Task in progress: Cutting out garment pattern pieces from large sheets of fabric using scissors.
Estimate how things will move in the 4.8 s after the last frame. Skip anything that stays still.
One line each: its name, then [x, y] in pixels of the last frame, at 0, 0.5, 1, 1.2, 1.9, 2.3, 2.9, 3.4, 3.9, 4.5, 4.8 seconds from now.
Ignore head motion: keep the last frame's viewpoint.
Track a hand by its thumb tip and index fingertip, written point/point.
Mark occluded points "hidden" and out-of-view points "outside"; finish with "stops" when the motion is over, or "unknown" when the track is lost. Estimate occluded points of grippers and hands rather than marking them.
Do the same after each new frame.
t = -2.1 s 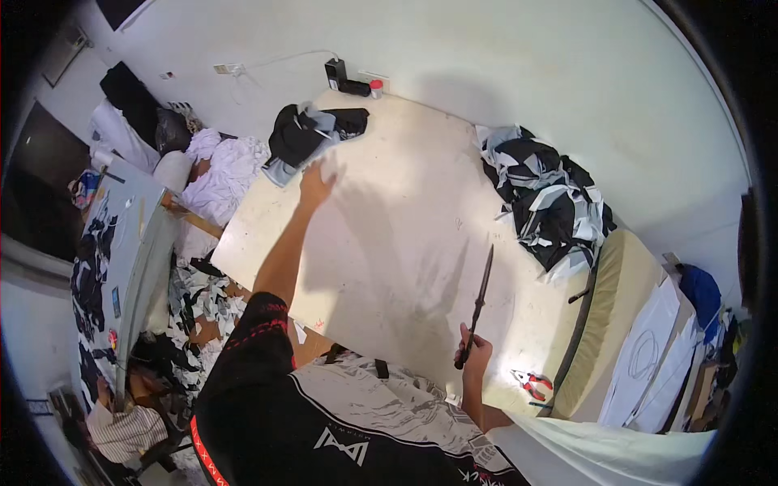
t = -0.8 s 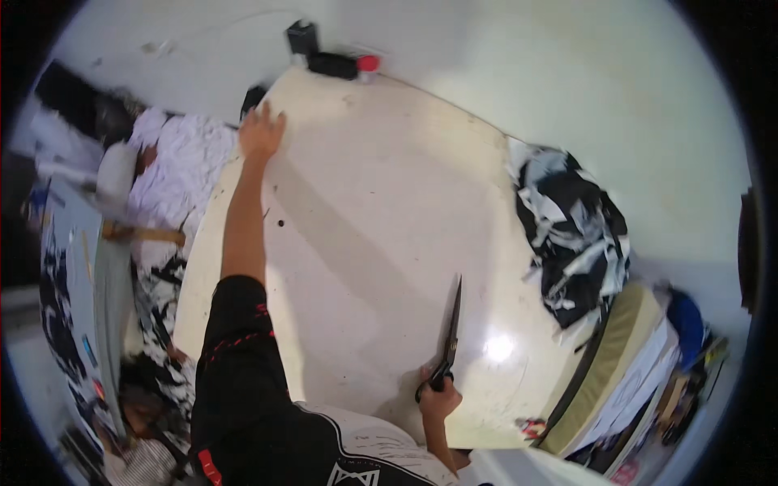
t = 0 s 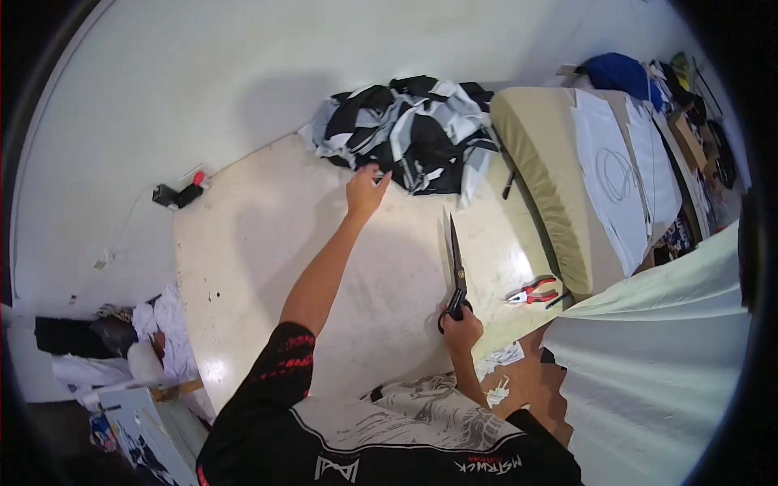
large black tailor scissors: [459, 277] [486, 282] [331, 272] [299, 291] [363, 145] [452, 318] [370, 321] [381, 363] [475, 338] [279, 289] [336, 337]
black shirt panel fabric with white margins: [395, 152] [400, 160] [319, 415] [282, 420] [250, 343] [309, 349] [294, 350] [283, 349] [347, 299] [270, 351] [295, 366]
left hand: [390, 177]/[376, 170] [360, 170]/[362, 166] [306, 408]/[316, 398] [253, 438]/[250, 427] [129, 363]/[124, 355] [250, 394]/[254, 388] unknown
right hand: [444, 308]/[457, 315] [469, 320]/[476, 323] [318, 346]/[331, 311] [318, 338]/[316, 333] [369, 260]/[388, 250] [458, 356]/[462, 353] [393, 345]/[399, 330] [395, 393]/[406, 388] [454, 369]/[457, 368] [300, 319]/[316, 312] [368, 361]/[366, 350]

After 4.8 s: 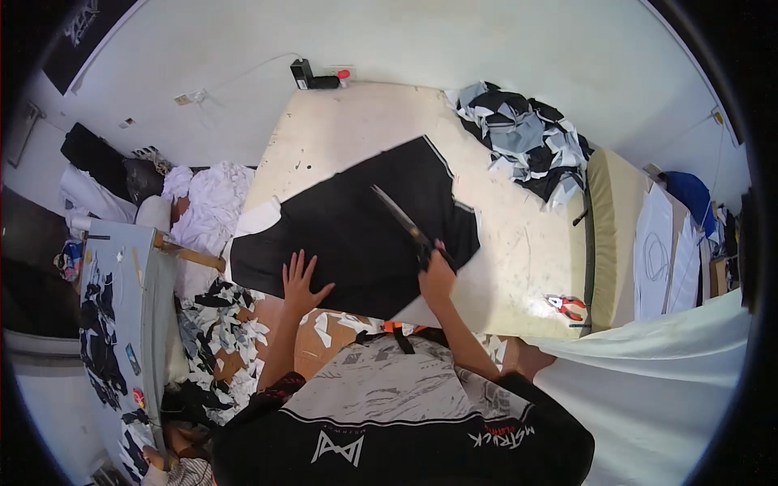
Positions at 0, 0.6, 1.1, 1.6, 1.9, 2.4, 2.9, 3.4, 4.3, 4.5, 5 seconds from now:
large black tailor scissors: [413, 231] [488, 242] [506, 213] [485, 166] [484, 175] [510, 298] [506, 334] [503, 323] [492, 321] stops
black shirt panel fabric with white margins: [359, 237] [405, 267] [419, 224] [404, 182] [381, 174] [392, 203] [398, 225] [445, 243] [454, 257] [455, 258] [460, 262]
right hand: [426, 266]/[431, 256] [482, 267]/[501, 262] [495, 231]/[510, 231] [479, 185]/[494, 185] [473, 197]/[485, 200] [512, 327]/[509, 331] [523, 363]/[524, 366] [525, 339]/[533, 345] [515, 339]/[525, 342] [514, 337]/[524, 340] [507, 337]/[520, 341]

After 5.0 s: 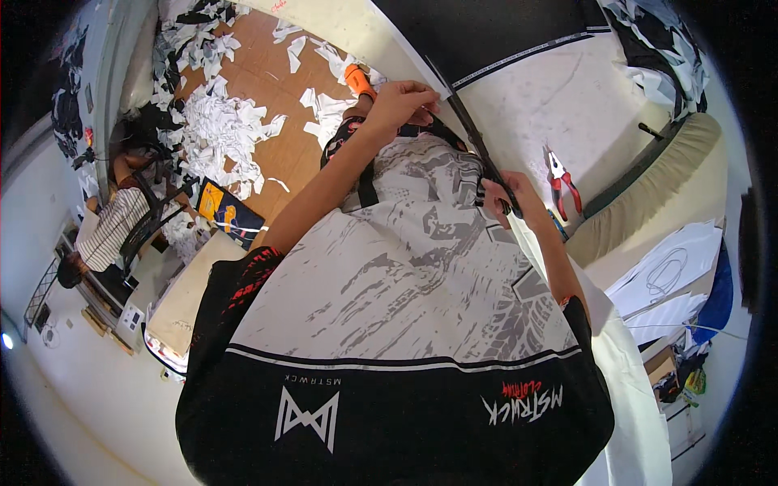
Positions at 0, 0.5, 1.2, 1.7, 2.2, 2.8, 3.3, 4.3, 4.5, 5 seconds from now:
large black tailor scissors: [474, 136] [473, 136] [466, 113] [457, 90] [450, 79] [434, 47] [423, 19] [400, 17] outside outside
black shirt panel fabric with white margins: [486, 30] [486, 33] [493, 22] [496, 18] [493, 20] outside outside outside outside outside
left hand: [435, 94]/[437, 98] [435, 96]/[437, 101] [445, 103]/[445, 106] [446, 102]/[447, 106] [447, 108]/[447, 111] [452, 112]/[453, 115] [465, 114]/[464, 119] outside outside outside
right hand: [484, 178]/[495, 197] [477, 183]/[486, 196] [468, 159]/[477, 172] [464, 132]/[473, 152] [457, 121]/[476, 141] [443, 88]/[468, 108] [429, 53]/[460, 76] [406, 54]/[430, 74] [398, 35]/[423, 53] [379, 16]/[403, 32]

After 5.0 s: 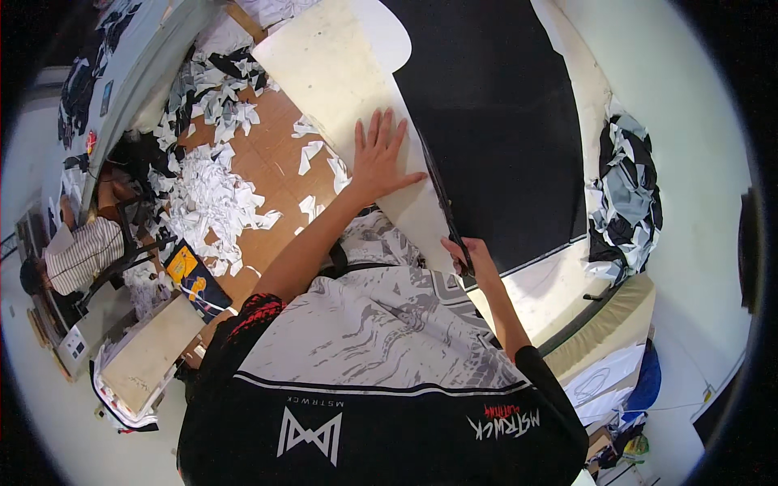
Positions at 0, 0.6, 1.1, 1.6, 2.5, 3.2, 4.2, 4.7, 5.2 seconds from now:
large black tailor scissors: [445, 204] [440, 184] [440, 165] [431, 142] [487, 231] [519, 314] [394, 263] [387, 263] [395, 234]
black shirt panel fabric with white margins: [492, 128] [498, 117] [505, 116] [505, 119] [504, 125] [510, 215] [490, 172] [482, 168] [485, 178]
right hand: [441, 240]/[450, 254] [438, 222]/[450, 239] [439, 200]/[452, 222] [429, 177]/[444, 197] [472, 266]/[484, 268] [499, 343]/[505, 342] [380, 299]/[370, 305] [368, 301]/[362, 319] [368, 262]/[362, 276]

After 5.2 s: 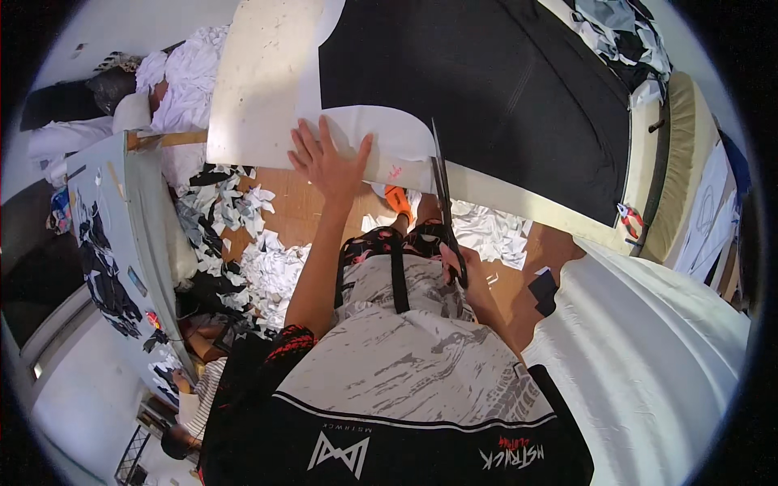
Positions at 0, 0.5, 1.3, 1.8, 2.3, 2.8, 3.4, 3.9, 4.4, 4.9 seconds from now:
large black tailor scissors: [445, 204] [454, 207] [464, 173] [455, 145] [446, 134] [417, 119] [386, 108] [363, 110] [405, 151] [333, 146]
black shirt panel fabric with white margins: [480, 91] [478, 92] [463, 68] [442, 64] [434, 65] [432, 64] [421, 58] [432, 55] [450, 62] [461, 75]
left hand: [368, 139]/[322, 117] [368, 139]/[322, 118] [399, 147]/[327, 119] [393, 155]/[318, 127] [386, 159]/[313, 131] [386, 162]/[310, 131] [389, 161]/[311, 131] [396, 162]/[319, 129] [362, 156]/[304, 143] [339, 167]/[307, 152]
right hand: [439, 248]/[444, 263] [455, 248]/[463, 269] [479, 214]/[499, 228] [482, 176]/[502, 184] [476, 162]/[501, 164] [450, 139]/[480, 136] [422, 126]/[454, 116] [398, 125]/[431, 116] [443, 171]/[466, 174] [361, 168]/[397, 171]

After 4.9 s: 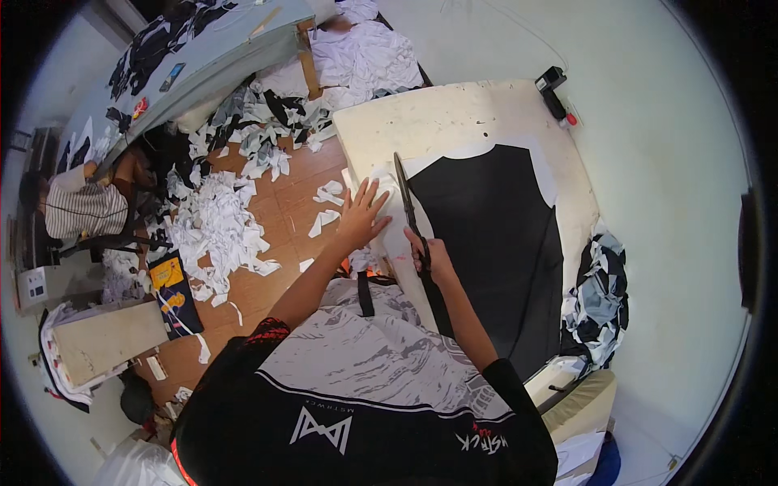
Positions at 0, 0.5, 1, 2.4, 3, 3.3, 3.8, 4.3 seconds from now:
large black tailor scissors: [408, 209] [490, 328] [490, 371] [396, 243] [393, 245] [371, 268] [389, 242] [393, 234]
black shirt panel fabric with white margins: [492, 249] [495, 254] [498, 268] hidden [482, 240] stops
left hand: [389, 220]/[387, 193] [396, 180]/[396, 162] [407, 227]/[422, 217] unknown
right hand: [406, 232]/[415, 254] [459, 345]/[470, 346] [471, 372]/[467, 376] [361, 268]/[349, 283] [363, 270]/[349, 285] [342, 290]/[332, 307] [355, 268]/[344, 284] [362, 253]/[352, 272]

